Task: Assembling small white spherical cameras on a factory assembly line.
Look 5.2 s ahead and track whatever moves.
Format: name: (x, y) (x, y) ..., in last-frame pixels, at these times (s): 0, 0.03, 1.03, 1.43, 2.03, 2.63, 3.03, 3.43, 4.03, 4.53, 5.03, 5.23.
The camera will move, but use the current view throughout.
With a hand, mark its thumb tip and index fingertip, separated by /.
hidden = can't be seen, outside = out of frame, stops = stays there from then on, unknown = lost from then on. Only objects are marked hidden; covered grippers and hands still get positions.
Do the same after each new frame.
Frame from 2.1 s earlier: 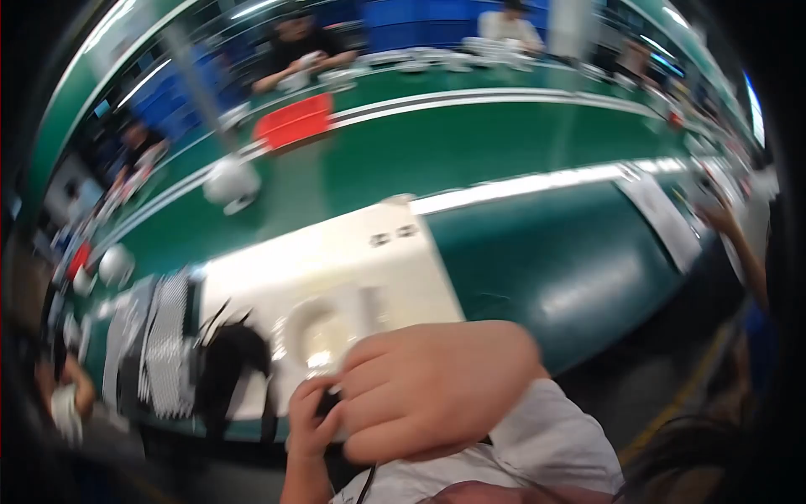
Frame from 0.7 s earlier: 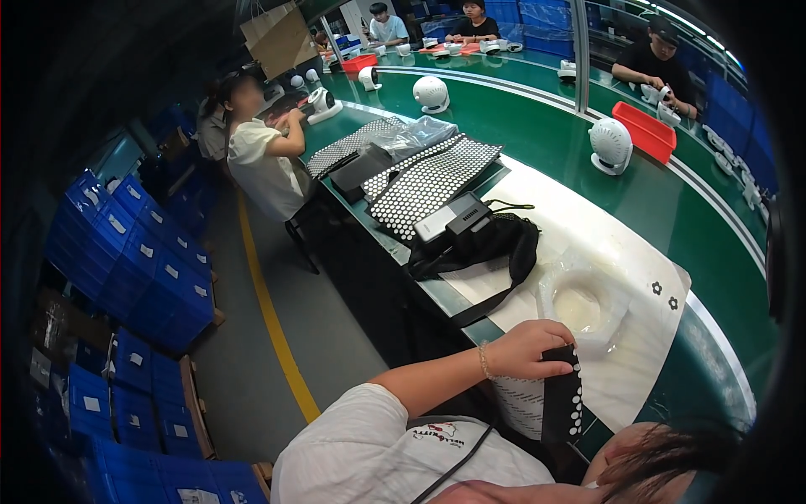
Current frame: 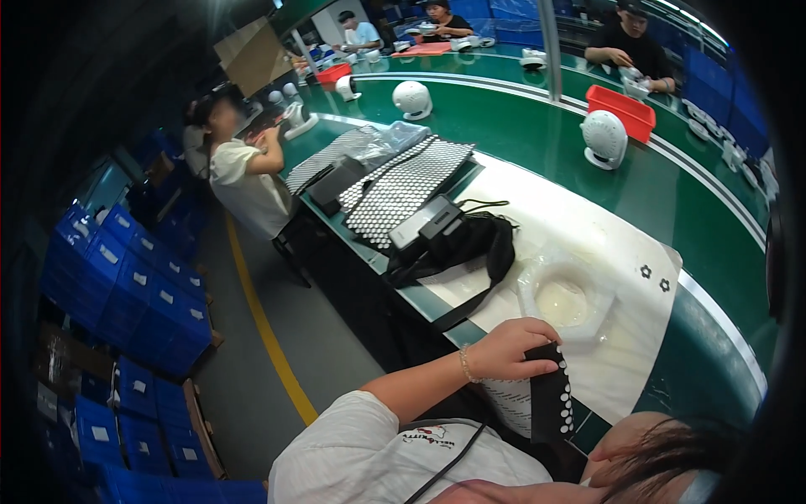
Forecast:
black sheet of adhesive pads: (544, 397) (545, 397) (527, 385) (508, 359) (507, 351) (495, 364) (507, 364) (525, 345) (529, 346) (525, 345) (527, 354) (522, 346)
white spherical camera: (603, 137) (603, 137) (603, 137) (603, 137) (640, 151) (583, 229) (569, 281) (576, 277) stops
left hand: (548, 367)/(549, 348) (549, 367)/(550, 348) (515, 358)/(525, 345) (495, 337)/(506, 318) (496, 330)/(501, 319) (481, 333)/(486, 320) (487, 332)/(491, 324) (502, 311)/(501, 299) (503, 341)/(498, 326) (508, 339)/(499, 331) (518, 352)/(509, 345) (519, 348)/(514, 339)
right hand: (616, 500)/(617, 491) outside/(618, 493) (624, 256)/(628, 245) (617, 200)/(622, 198) (637, 191)/(646, 177) (639, 225)/(629, 226) (611, 270)/(606, 258) (553, 373)/(577, 316) (568, 351)/(572, 335) (568, 350)/(573, 338) (551, 377)/(543, 354) (542, 390)/(529, 376)

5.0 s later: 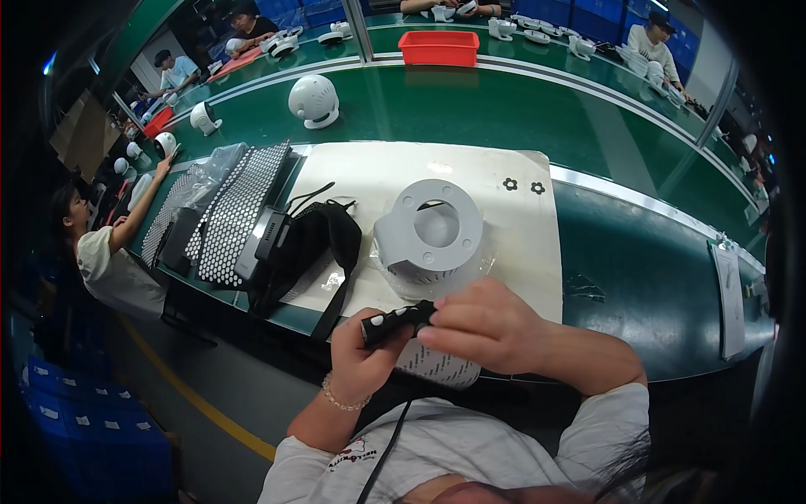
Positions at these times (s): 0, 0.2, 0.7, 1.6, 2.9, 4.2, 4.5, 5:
black sheet of adhesive pads: (413, 333) (409, 323) (446, 329) (450, 334) stops
left hand: (407, 331)/(395, 328) (407, 326)/(397, 320) (419, 312)/(411, 303) (426, 321)/(420, 307) (433, 319)/(411, 314) (431, 322)/(425, 304) stops
right hand: (450, 346)/(423, 333) (446, 365)/(417, 364) (461, 192)/(448, 139) (427, 222)/(411, 190) (436, 212)/(431, 185) (451, 269)/(451, 257) (443, 272)/(443, 273) (453, 279)/(445, 267)

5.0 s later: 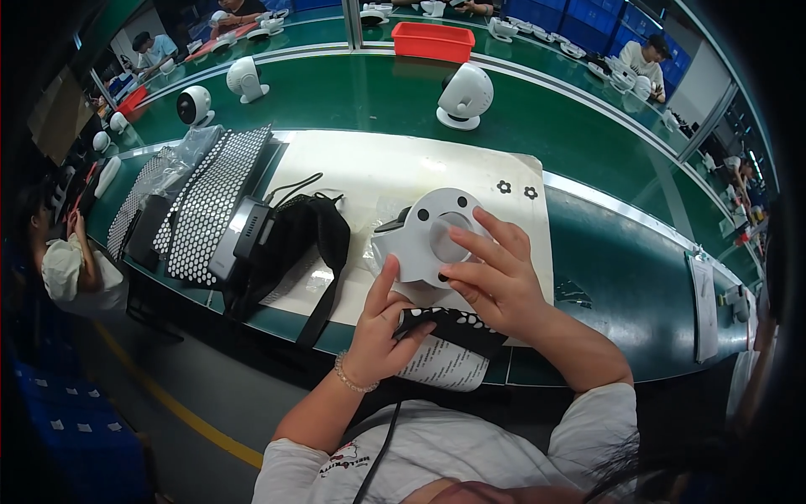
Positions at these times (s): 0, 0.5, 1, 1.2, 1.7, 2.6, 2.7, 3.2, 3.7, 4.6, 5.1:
white spherical camera: (431, 238) (430, 239) (439, 243) (439, 243) (443, 243) (511, 214) (562, 195) (667, 226) stops
white spherical camera: (465, 96) (465, 96) (465, 96) (465, 96) (465, 96) (465, 96) (465, 96) (465, 96) (587, 128) (435, 236) (435, 236)
right hand: (458, 285)/(450, 272) (457, 308)/(445, 279) (460, 342)/(460, 315) (456, 335)/(460, 317) (481, 273)/(479, 266) (548, 207)/(535, 200) (588, 193)/(580, 184) (633, 247)/(635, 247) (542, 160)/(558, 148) (471, 220)/(484, 184) (470, 320)/(465, 308)

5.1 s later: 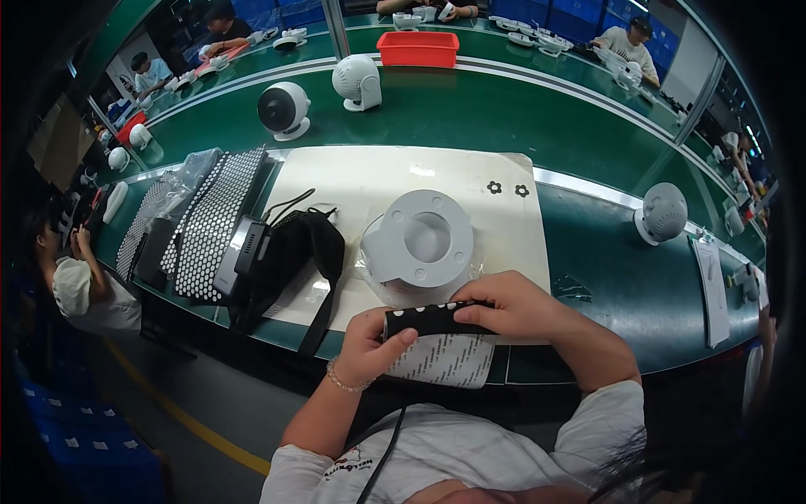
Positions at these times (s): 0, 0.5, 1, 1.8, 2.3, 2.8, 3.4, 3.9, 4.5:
black sheet of adhesive pads: (438, 333) (435, 340) (429, 347) (436, 351) (452, 351) (452, 345) stops
left hand: (413, 330)/(410, 330) (423, 336)/(405, 339) (425, 336)/(393, 344) (434, 348)/(402, 347) (426, 340)/(407, 330) (426, 334)/(398, 336) (425, 330)/(404, 328) stops
right hand: (461, 321)/(457, 310) (446, 327)/(442, 309) (440, 335)/(432, 319) (446, 330)/(424, 296) (452, 200)/(458, 138) (457, 216)/(453, 168) (416, 219)/(400, 166) (428, 222)/(393, 193) (434, 278)/(435, 271)

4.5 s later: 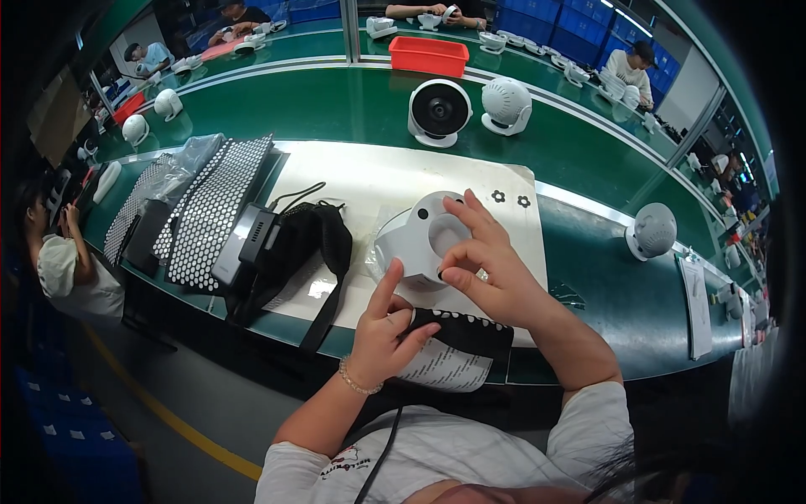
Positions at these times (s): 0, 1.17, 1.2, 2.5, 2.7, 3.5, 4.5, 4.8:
black sheet of adhesive pads: (456, 344) (445, 343) (445, 343) (454, 354) (450, 355) (434, 356) (450, 353) (458, 354)
white spherical camera: (428, 243) (431, 241) (431, 240) (463, 245) (587, 262) (678, 285) stops
white spherical camera: (506, 106) (506, 106) (506, 106) (506, 106) (506, 106) (506, 106) (624, 185) (523, 197)
left hand: (434, 327)/(408, 328) (435, 329)/(410, 328) (434, 329)/(410, 327) (429, 339)/(399, 337) (424, 344)/(394, 341) (419, 337)/(399, 311) (424, 331)/(416, 318) (436, 332)/(430, 320)
right hand: (449, 278)/(450, 272) (451, 311)/(448, 294) (447, 317)/(445, 300) (505, 260)/(492, 250) (598, 289)/(603, 274) (581, 199)/(580, 193) (606, 181)/(614, 180) (562, 182)/(546, 183)

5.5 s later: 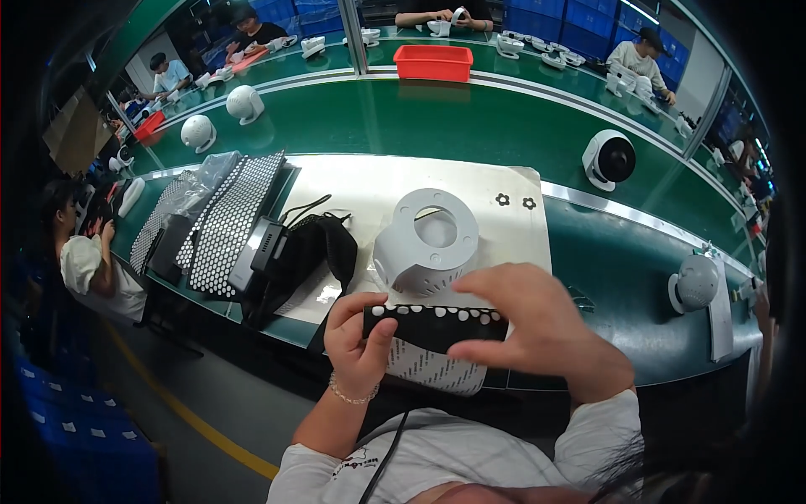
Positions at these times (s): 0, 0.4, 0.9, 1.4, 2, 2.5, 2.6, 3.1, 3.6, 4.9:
black sheet of adhesive pads: (436, 338) (429, 345) (420, 331) (418, 331) (437, 343) (411, 330) (432, 322) (441, 337) (451, 347) (447, 349)
left hand: (399, 320)/(388, 321) (424, 351)/(416, 332) (405, 327)/(400, 318) (407, 328)/(403, 326) (441, 350)/(437, 337) (422, 336)/(417, 323) (421, 316)/(416, 304) (425, 334)/(422, 312) (431, 349)/(429, 325) (440, 347)/(439, 320)
right hand: (461, 344)/(465, 286) (451, 343)/(444, 325) (445, 325)/(442, 292) (452, 320)/(450, 303) (444, 333)/(430, 300) (446, 340)/(425, 329) (472, 270)/(464, 235) (454, 224)/(456, 161) (465, 250)/(447, 213) (452, 300)/(440, 280)

